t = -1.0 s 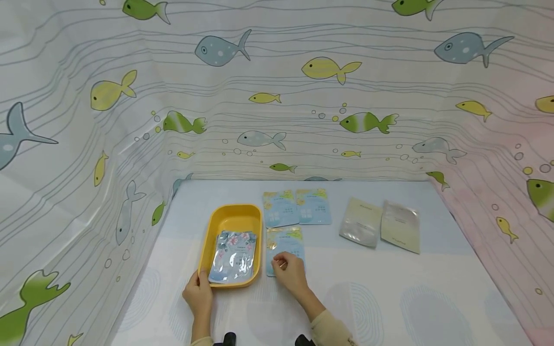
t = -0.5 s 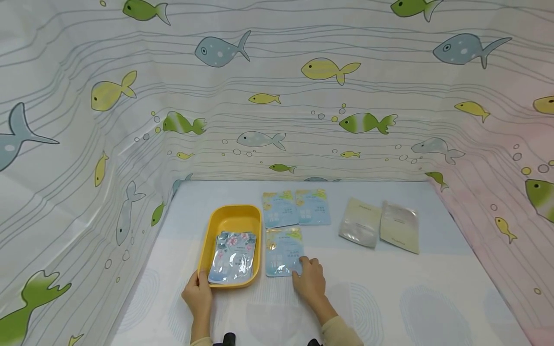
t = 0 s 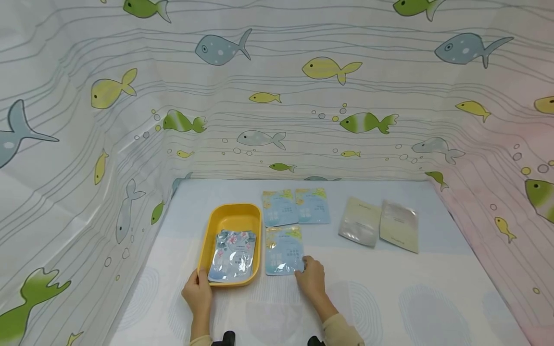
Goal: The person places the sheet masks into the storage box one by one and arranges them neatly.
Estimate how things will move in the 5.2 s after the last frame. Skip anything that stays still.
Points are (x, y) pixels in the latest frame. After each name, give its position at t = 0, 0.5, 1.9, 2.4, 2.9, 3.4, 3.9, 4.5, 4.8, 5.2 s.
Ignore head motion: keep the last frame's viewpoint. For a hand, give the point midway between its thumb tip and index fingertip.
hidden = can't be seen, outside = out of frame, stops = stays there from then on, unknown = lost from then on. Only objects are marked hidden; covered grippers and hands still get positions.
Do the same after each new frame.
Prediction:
light blue sheet mask packet: (285, 250) (284, 249) (287, 237) (275, 234) (257, 236) (244, 239) (236, 246) (238, 249) (236, 251) (235, 254)
right hand: (296, 267) (295, 267) (301, 255) (289, 251) (272, 251) (256, 254) (249, 259) stops

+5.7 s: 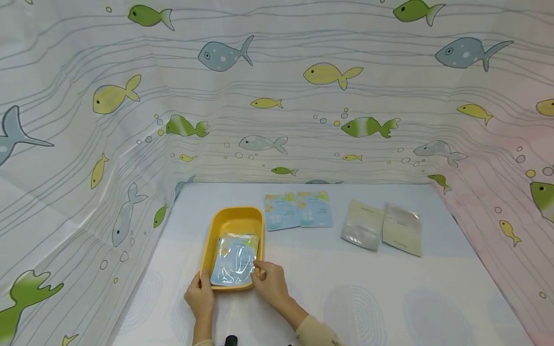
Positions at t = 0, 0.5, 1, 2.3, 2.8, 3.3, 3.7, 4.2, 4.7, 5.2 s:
right hand: (248, 270) (264, 270) (303, 273) (394, 249) (409, 248) (408, 248) (408, 249) (413, 252) stops

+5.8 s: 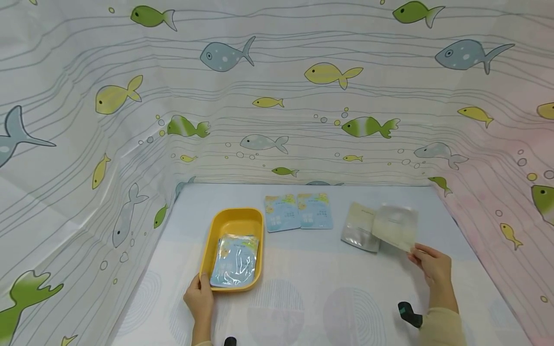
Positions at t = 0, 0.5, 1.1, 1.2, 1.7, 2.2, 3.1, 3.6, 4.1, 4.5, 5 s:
silver and gold sheet mask packet: (395, 227) (382, 223) (364, 221) (360, 221) (344, 221) (329, 222) (302, 225) (282, 232) (267, 238) (259, 242) (248, 249)
right hand: (409, 249) (399, 245) (378, 242) (375, 241) (362, 241) (348, 241) (320, 242) (301, 248) (285, 252) (275, 255) (262, 260)

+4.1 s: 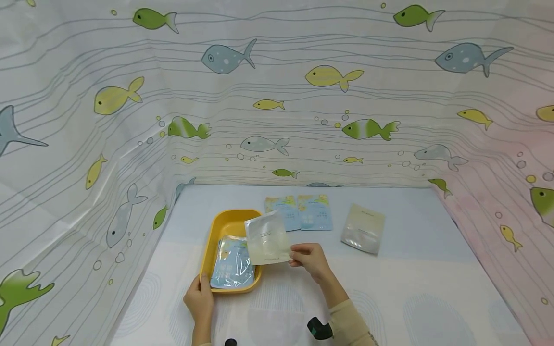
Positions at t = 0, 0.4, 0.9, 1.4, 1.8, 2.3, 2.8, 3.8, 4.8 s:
silver and gold sheet mask packet: (267, 239) (259, 244) (248, 250) (238, 256) (237, 260) stops
right hand: (285, 254) (275, 257) (262, 261) (254, 265) (251, 267) (248, 273) (246, 275) (269, 268) (299, 258)

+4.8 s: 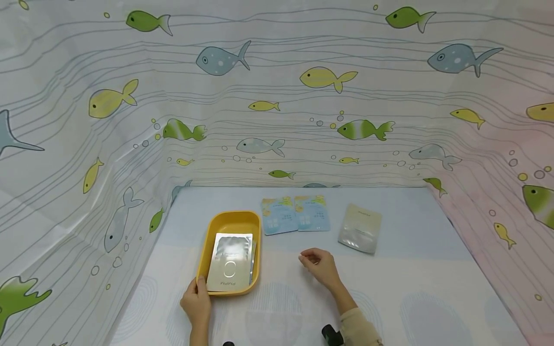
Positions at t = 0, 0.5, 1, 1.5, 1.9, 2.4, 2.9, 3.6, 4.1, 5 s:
right hand: (296, 259) (311, 250) (325, 243) (337, 240) (349, 237) (360, 237) (367, 241) (370, 246) (365, 248) (363, 244)

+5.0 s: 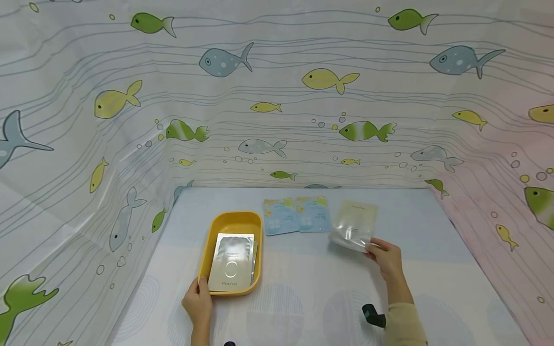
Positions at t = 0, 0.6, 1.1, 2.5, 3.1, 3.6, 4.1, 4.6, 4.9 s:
silver and gold sheet mask packet: (354, 227) (338, 227) (317, 227) (264, 246) (248, 253) (243, 257) (239, 260) (234, 262) (234, 262)
right hand: (364, 244) (350, 243) (331, 243) (279, 256) (264, 263) (256, 267) (253, 267) (260, 262) (273, 253)

